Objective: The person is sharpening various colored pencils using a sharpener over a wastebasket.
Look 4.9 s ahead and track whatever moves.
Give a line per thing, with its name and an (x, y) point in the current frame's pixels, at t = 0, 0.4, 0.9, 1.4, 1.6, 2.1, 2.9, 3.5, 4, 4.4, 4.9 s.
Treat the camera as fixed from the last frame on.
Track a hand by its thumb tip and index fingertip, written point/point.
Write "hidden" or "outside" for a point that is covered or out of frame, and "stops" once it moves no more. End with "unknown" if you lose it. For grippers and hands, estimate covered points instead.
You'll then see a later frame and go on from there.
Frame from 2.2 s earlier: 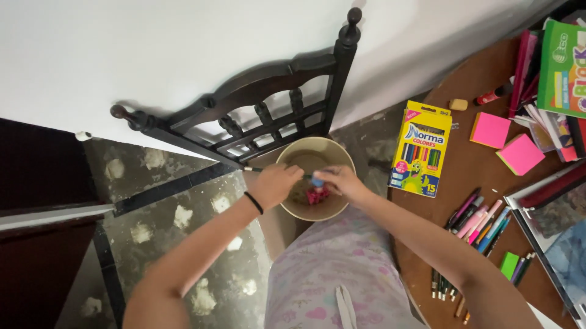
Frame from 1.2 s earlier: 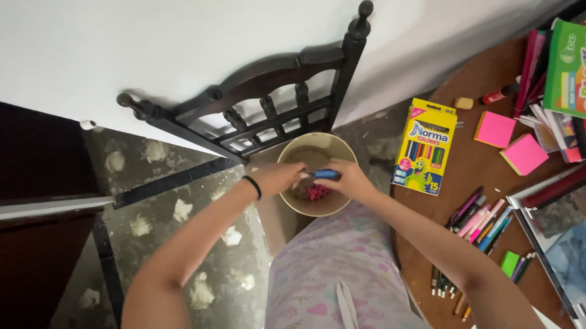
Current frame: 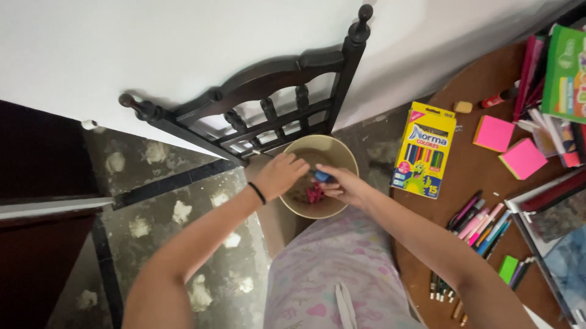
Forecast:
blue pencil sharpener: (321, 175) (319, 185) (325, 173) (329, 177) (326, 175) (327, 178) (334, 167) (327, 170) (321, 170) (327, 170) (326, 175)
dark green pencil: (285, 163) (286, 184) (285, 174) (289, 166) (289, 177) (290, 164) (292, 171) (298, 183) (292, 190) (302, 176) (308, 178)
left hand: (300, 173)/(304, 168) (304, 183)/(300, 189) (301, 177)/(299, 179) (301, 175)/(305, 171) (305, 179)/(304, 182) (299, 175)/(307, 169) (302, 168)/(311, 168) (295, 165)/(307, 169) (291, 167)/(299, 172) (315, 168)/(313, 165) (323, 180)/(322, 166)
right hand: (318, 171)/(320, 168) (322, 187)/(318, 172) (319, 179)/(320, 174) (319, 171)/(324, 173) (319, 184)/(322, 172) (320, 168)/(325, 183) (335, 155)/(322, 160) (334, 159)/(322, 164) (322, 168)/(326, 165) (335, 164)/(329, 170) (331, 166)/(321, 171)

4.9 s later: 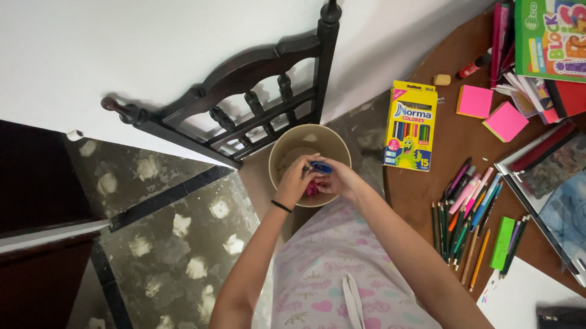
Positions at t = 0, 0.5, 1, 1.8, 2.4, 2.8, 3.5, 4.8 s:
blue pencil sharpener: (320, 167) (292, 149) (299, 134) (299, 145) (297, 145) (296, 146) (304, 160) (311, 156)
dark green pencil: (302, 174) (281, 165) (314, 178) hidden hidden hidden hidden hidden
dark green pencil: hidden (463, 246) (463, 246) (463, 246) (463, 246) (466, 242) (375, 191) (336, 181)
left hand: (317, 174)/(314, 160) (293, 152)/(283, 159) (300, 139)/(281, 128) (300, 148)/(298, 140) (300, 149)/(295, 139) (298, 149)/(296, 141) (299, 148)/(308, 145) (306, 142)/(313, 143)
right hand: (324, 158)/(315, 164) (325, 172)/(321, 157) (325, 192)/(324, 187) (454, 260)/(461, 258) (458, 256)/(469, 253) (460, 253)/(467, 253) (393, 222)/(391, 200) (337, 181)/(340, 175)

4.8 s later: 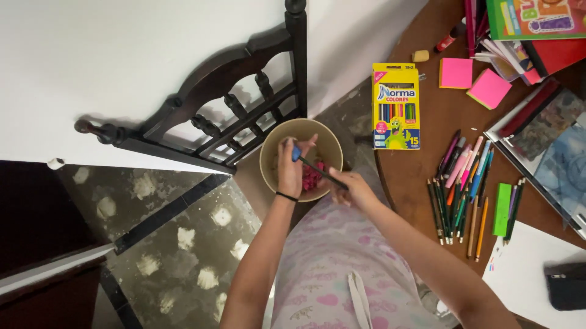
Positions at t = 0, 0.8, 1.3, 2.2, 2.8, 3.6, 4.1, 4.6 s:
blue pencil sharpener: (296, 153) (290, 153) (295, 151) (281, 143) (288, 162) (282, 149) (277, 148) (274, 150)
dark green pencil: (324, 174) (318, 168) (322, 173) (331, 179) (343, 181) (463, 219) hidden hidden
left hand: (289, 139)/(296, 139) (282, 140)/(290, 140) (286, 139)/(293, 138) (273, 135)/(284, 134) (297, 162)/(283, 154) (285, 138)/(287, 136) (276, 137)/(282, 137) (273, 139)/(279, 137)
right hand: (324, 174)/(327, 167) (322, 179)/(326, 162) (323, 177)/(326, 168) (345, 183)/(340, 198) (356, 187)/(347, 198) (465, 225)/(477, 219) (525, 241)/(530, 239) (506, 229)/(511, 231)

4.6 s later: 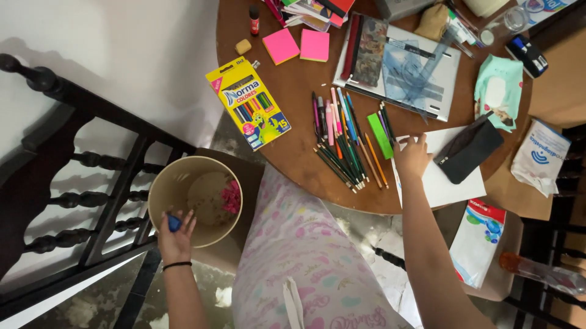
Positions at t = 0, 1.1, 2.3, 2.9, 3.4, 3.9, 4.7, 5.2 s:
blue pencil sharpener: (173, 222) (189, 221) (166, 229) (172, 226) (182, 227) (184, 223) (176, 220) (178, 222)
dark pencil: (389, 127) (294, 219) (367, 151) hidden hidden hidden hidden hidden
dark olive pencil: hidden hidden hidden (396, 147) (344, 148) (200, 226) (218, 220) (200, 218)
left hand: (163, 215)/(170, 208) (176, 215)/(181, 208) (156, 219)/(162, 211) (167, 210)/(168, 201) (173, 218)/(174, 207) (169, 217)/(180, 204) (163, 214)/(169, 206) (162, 219)/(172, 214)
right hand: (397, 145)/(402, 143) (291, 191)/(301, 194) (364, 162)/(366, 152) (399, 154)/(402, 150) (343, 156)/(345, 148) (221, 229)/(209, 220) (218, 220)/(229, 221) (221, 221)/(209, 213)

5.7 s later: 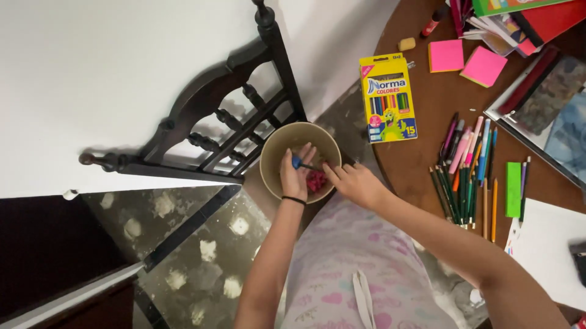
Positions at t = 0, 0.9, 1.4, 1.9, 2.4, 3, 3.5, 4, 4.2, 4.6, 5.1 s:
blue pencil sharpener: (297, 162) (295, 159) (293, 161) (295, 160) (294, 160) (301, 149) (305, 150) (300, 182) (302, 178) (307, 144) (303, 151)
dark olive pencil: (323, 171) (321, 167) (319, 172) (321, 176) (320, 163) (295, 181) (293, 194) (282, 154) (276, 155) (279, 166) (278, 175)
left hand: (287, 151)/(295, 146) (287, 148)/(294, 149) (284, 150)/(291, 149) (287, 149)/(293, 147) (283, 150)/(292, 148) (286, 133)/(300, 144) (284, 156)/(294, 152) (261, 137)/(279, 128) (276, 154)/(290, 153) (277, 170)/(286, 173) (283, 171)/(291, 175)
right hand: (336, 184)/(329, 167) (328, 176)/(330, 168) (321, 180)/(323, 166) (327, 174)/(328, 179) (340, 179)/(323, 155) (311, 148)/(306, 136) (310, 150)/(304, 143) (305, 183)/(295, 182) (310, 172)/(301, 169) (313, 148)/(307, 136) (310, 155)/(301, 144)

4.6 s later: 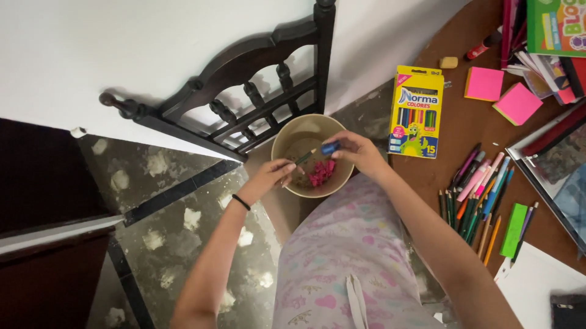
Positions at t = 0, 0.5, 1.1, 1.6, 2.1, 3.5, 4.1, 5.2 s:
blue pencil sharpener: (330, 148) (325, 154) (320, 186) (323, 182) (324, 180) (318, 175) (325, 181) (336, 160)
dark olive pencil: (295, 163) (292, 172) (282, 196) (291, 182) (290, 184) (282, 181) (277, 181) (283, 161)
left hand: (293, 166)/(300, 172) (298, 169)/(305, 174) (311, 185)/(309, 198) (309, 184)/(305, 191) (300, 188)/(294, 188) (289, 185)/(289, 199) (290, 191)/(292, 185) (289, 165)/(291, 169)
right hand: (335, 154)/(332, 140) (332, 160)/(325, 146) (338, 185)/(317, 178) (342, 182)/(320, 173) (332, 187)/(319, 172) (327, 182)/(299, 170) (321, 187)/(325, 180) (341, 171)/(340, 160)

